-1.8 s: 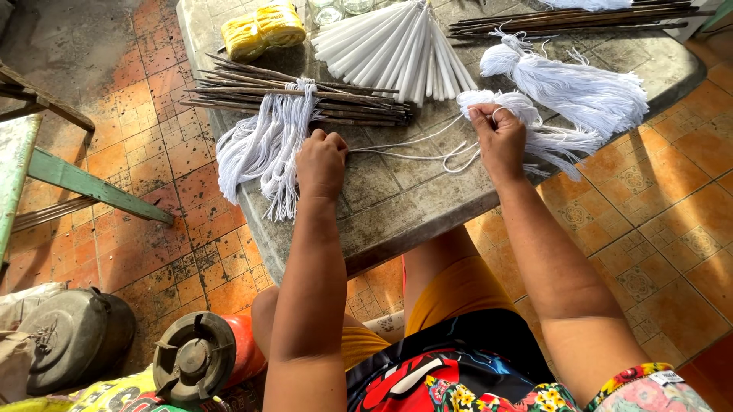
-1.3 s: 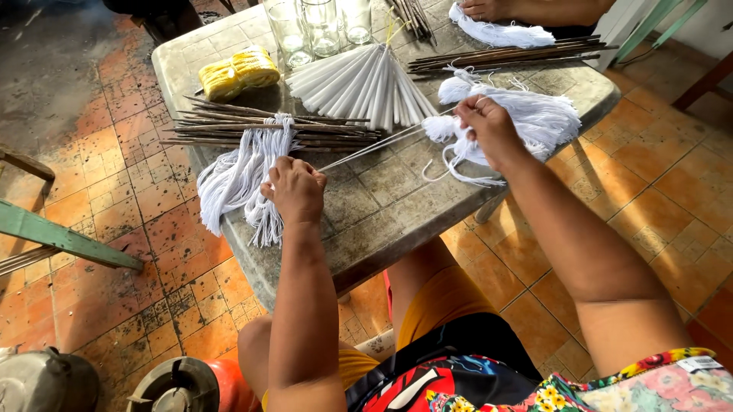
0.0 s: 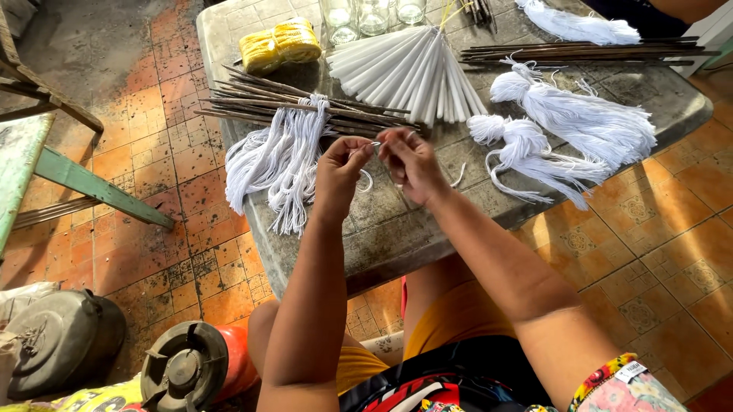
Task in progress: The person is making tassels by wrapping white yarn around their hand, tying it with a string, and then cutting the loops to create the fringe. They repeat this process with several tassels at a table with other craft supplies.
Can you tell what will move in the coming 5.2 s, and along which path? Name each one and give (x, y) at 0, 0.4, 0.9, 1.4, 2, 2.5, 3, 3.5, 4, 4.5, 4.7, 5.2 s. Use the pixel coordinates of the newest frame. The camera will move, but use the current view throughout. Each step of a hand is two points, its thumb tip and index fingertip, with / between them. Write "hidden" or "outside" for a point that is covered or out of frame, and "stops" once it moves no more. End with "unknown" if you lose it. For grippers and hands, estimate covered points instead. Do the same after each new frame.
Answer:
small knotted white yarn bundle: (527, 149) (527, 149) (527, 149) (527, 149) (527, 149) (527, 149) (527, 149) (495, 162) (476, 168) (507, 158) (536, 177) (487, 160)
looped white yarn strands: (378, 145) (383, 154) (387, 150) (383, 150) (392, 153) (412, 148) (631, 96) (484, 145) (477, 155) (532, 126) (489, 141) (390, 162)
left hand: (378, 147)/(375, 142) (375, 150)/(376, 147) (374, 158)/(370, 154) (376, 151)/(372, 151) (383, 148)/(382, 143) (399, 157)/(400, 156) (412, 171)/(417, 173) (402, 160)/(400, 156) (412, 174)/(406, 167) (270, 151)/(264, 158) (348, 161)/(348, 160) (370, 173)/(369, 178)
right hand: (386, 139)/(381, 141) (377, 149)/(378, 152) (379, 148)/(378, 150) (376, 151)/(377, 147) (402, 138)/(399, 152) (423, 141)/(396, 112) (594, 89)/(596, 87) (456, 160)/(457, 146) (443, 168)/(446, 155) (507, 145)/(512, 124) (459, 155)/(461, 132) (377, 173)/(377, 176)

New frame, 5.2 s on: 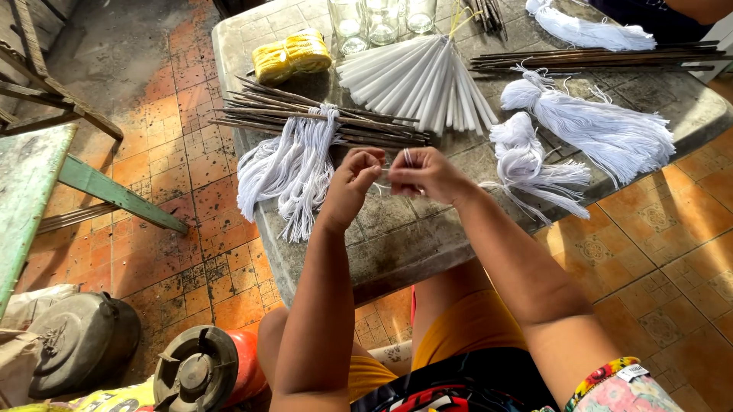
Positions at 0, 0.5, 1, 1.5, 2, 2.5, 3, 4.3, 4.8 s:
looped white yarn strands: (405, 159) (422, 141) (419, 147) (420, 139) (423, 140) (423, 138) (438, 130) (392, 127) (394, 120)
left hand: (385, 170)/(384, 175) (345, 160)/(340, 182) (321, 166)/(320, 164) (333, 164)/(332, 170) (322, 167)/(322, 171) (331, 171)/(327, 175) (332, 176)/(321, 158) (367, 120)/(376, 109) (362, 121)/(361, 120)
right hand: (392, 171)/(392, 173) (445, 113)/(441, 120) (449, 113)/(445, 118) (459, 105)/(455, 109) (463, 106)/(458, 107) (462, 105)/(458, 108) (469, 106)/(473, 107) (358, 128)/(360, 121) (372, 113)/(372, 108)

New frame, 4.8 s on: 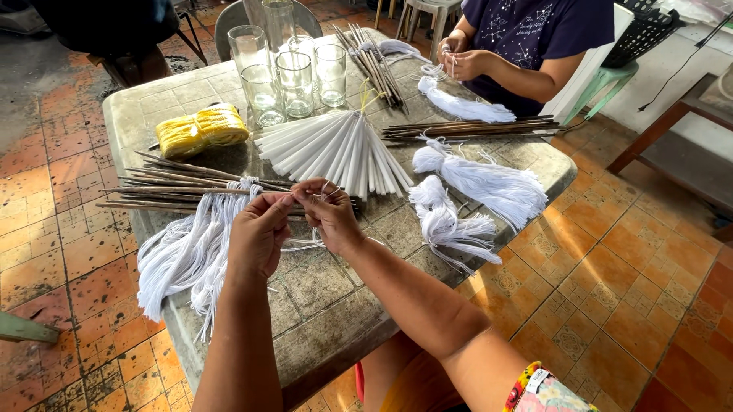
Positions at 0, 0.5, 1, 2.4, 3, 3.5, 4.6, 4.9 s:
small knotted white yarn bundle: (443, 220) (443, 220) (443, 220) (443, 220) (443, 220) (443, 220) (410, 222) (412, 224)
looped white yarn strands: (321, 195) (298, 217) (308, 195) (324, 192) (328, 190) (474, 150) (427, 193) (425, 195)
left hand: (289, 198)/(288, 197) (285, 205)/(284, 202) (291, 200)/(288, 201) (304, 207)/(305, 205) (302, 209)/(304, 211) (307, 220)/(308, 217) (312, 199)/(310, 208) (346, 207)/(345, 204)
right hand: (298, 190)/(298, 185) (287, 204)/(290, 204) (295, 195)/(292, 192) (307, 196)/(302, 150) (371, 160)/(318, 143) (442, 159)/(449, 150) (407, 203)/(409, 199) (406, 204)/(407, 198)

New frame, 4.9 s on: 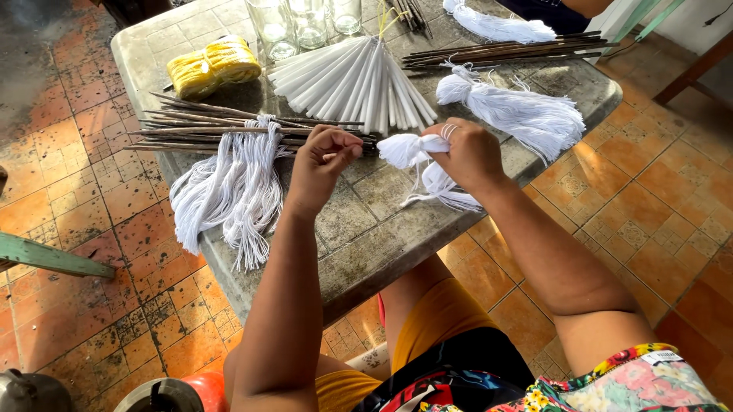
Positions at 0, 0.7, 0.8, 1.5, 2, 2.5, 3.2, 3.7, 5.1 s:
small knotted white yarn bundle: (433, 164) (421, 161) (422, 161) (417, 163) (494, 153) stops
looped white yarn strands: (448, 132) (436, 137) (436, 137) (426, 143) (491, 87) (373, 165) (381, 140) (363, 151) (345, 159)
left hand: (360, 148)/(358, 144) (372, 160)/(379, 155) (378, 169)/(387, 164) (371, 151)/(370, 153) (199, 129)/(202, 134) (345, 167)/(341, 167) (309, 163)/(309, 187) (246, 246)/(240, 252) (263, 243)/(259, 244)
right hand: (426, 143)/(428, 137) (414, 156)/(421, 149) (413, 157)/(420, 149) (409, 160)/(416, 152) (466, 143)/(472, 71) (345, 176)/(346, 166) (395, 110)/(392, 110) (380, 107)/(375, 108) (347, 134)/(344, 132)

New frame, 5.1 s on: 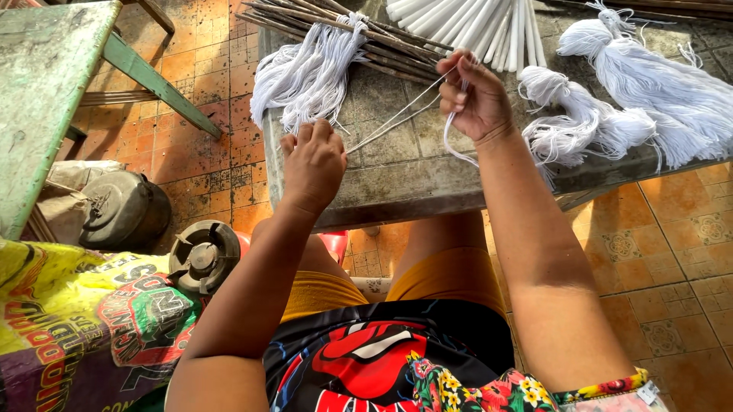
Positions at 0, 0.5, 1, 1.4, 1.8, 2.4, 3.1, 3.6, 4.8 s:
small knotted white yarn bundle: (578, 118) (578, 118) (578, 118) (578, 118) (578, 118) (578, 118) (578, 118) (578, 118) (580, 143)
looped white yarn strands: (447, 94) (475, 69) (449, 65) (441, 56) (451, 56) (430, 110) (449, 53) (444, 70) (612, 116)
left hand: (339, 151)/(335, 152) (344, 151)/(334, 149) (371, 75)/(373, 72) (416, 46)/(424, 35) (417, 57)/(420, 55) (416, 66)/(419, 63) (415, 50)/(411, 55) (422, 59)/(420, 54) (475, 107)/(480, 98)
right hand: (459, 65)/(457, 61) (491, 41)/(493, 45) (424, 60)/(427, 45) (409, 55)/(409, 52) (422, 53)/(420, 50) (420, 65)/(411, 64) (417, 59)/(424, 50) (460, 27)/(449, 44) (567, 131)/(579, 112)

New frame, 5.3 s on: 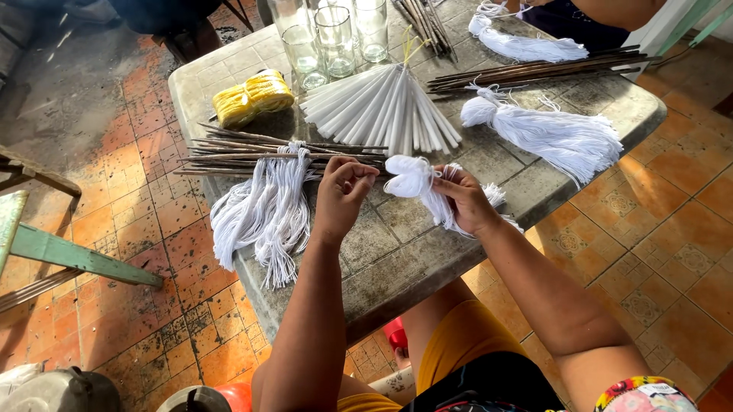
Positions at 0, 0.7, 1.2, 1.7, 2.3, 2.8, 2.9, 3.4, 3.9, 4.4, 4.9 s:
small knotted white yarn bundle: (435, 191) (433, 188) (468, 174) stops
looped white yarn strands: (452, 169) (455, 170) (444, 139) (354, 163) (349, 166) (346, 173) (345, 171) (335, 173) (321, 183) (340, 154) (338, 138)
left hand: (373, 176)/(377, 172) (335, 162)/(335, 167) (315, 169)/(313, 170) (319, 172)/(324, 184) (318, 220)/(324, 240) (281, 259)/(278, 254) (307, 245)/(303, 240) (287, 251)/(283, 255) (285, 276)/(276, 280) (236, 267)/(225, 264) (317, 134)/(323, 131)
right hand: (431, 181)/(426, 173) (434, 182)/(431, 172) (412, 163)/(410, 146) (327, 159)/(331, 164) (341, 128)/(342, 133) (334, 130)/(335, 135) (333, 129)/(334, 134) (322, 135)/(326, 138) (309, 157)/(313, 156) (329, 117)/(333, 116) (307, 153)/(309, 151)

